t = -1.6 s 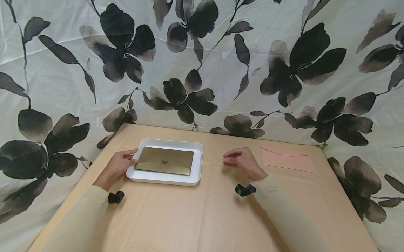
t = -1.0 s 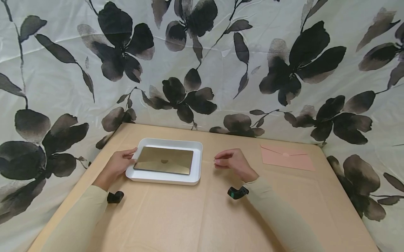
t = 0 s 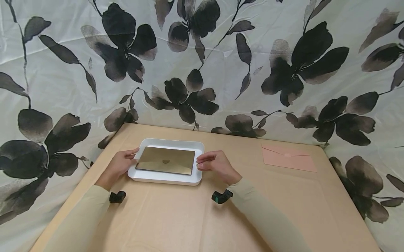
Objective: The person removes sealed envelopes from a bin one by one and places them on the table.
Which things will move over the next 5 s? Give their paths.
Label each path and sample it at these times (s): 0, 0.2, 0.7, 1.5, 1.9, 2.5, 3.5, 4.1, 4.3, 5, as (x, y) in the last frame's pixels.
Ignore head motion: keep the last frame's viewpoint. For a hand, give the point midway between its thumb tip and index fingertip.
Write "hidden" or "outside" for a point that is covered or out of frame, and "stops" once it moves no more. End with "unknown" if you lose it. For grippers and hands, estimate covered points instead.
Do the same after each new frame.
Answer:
gold envelope: (166, 160) (166, 160) (166, 160) (165, 161) (165, 159) (164, 158) (171, 156) (178, 155) (180, 154) (185, 154)
right hand: (197, 163) (194, 163) (188, 159) (188, 147) (188, 149) (184, 155) (194, 153) (201, 152) (203, 152) (209, 152)

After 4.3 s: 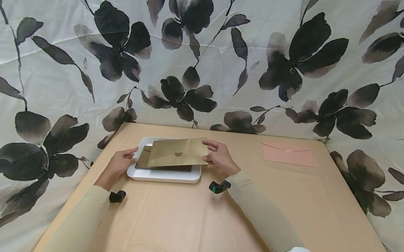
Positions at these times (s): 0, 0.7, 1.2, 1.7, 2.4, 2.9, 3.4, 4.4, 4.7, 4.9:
gold envelope: (179, 153) (184, 153) (189, 152) (196, 151) (203, 149) (209, 148) (213, 146) (222, 144) (225, 144) (227, 144)
right hand: (201, 150) (207, 150) (212, 150) (219, 149) (227, 148) (232, 146) (237, 146) (246, 144) (248, 143) (250, 143)

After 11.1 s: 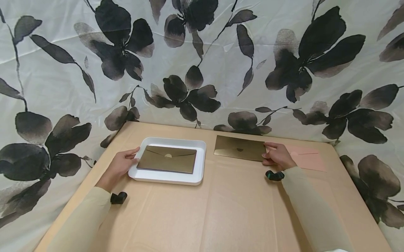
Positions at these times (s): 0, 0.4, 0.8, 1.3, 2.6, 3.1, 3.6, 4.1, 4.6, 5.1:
right hand: (264, 149) (263, 150) (261, 151) (263, 150) (225, 153) (213, 154) (204, 154) (192, 151) (188, 147) (189, 146)

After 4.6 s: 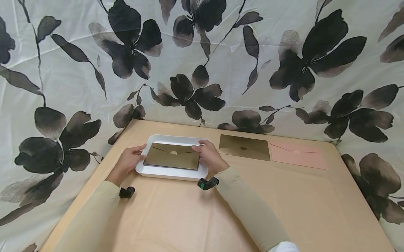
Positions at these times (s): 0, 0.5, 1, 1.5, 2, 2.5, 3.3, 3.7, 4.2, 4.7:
gold envelope: (172, 156) (172, 155) (172, 153) (173, 151) (182, 151) (190, 151) (197, 153) (201, 155) (207, 157) (213, 159)
right hand: (194, 144) (195, 143) (192, 147) (195, 148) (204, 148) (213, 148) (221, 150) (225, 152) (231, 155) (237, 157)

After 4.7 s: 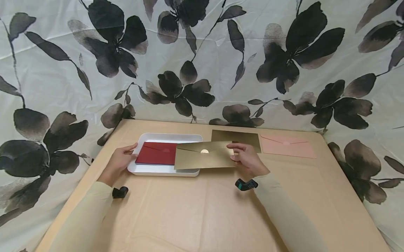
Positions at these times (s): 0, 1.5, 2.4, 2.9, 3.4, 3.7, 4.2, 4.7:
gold envelope: (205, 155) (220, 159) (231, 160) (239, 161) (245, 162) (249, 163) (257, 164) (264, 165)
right hand: (228, 151) (245, 155) (256, 158) (264, 160) (270, 160) (274, 161) (282, 163) (289, 164)

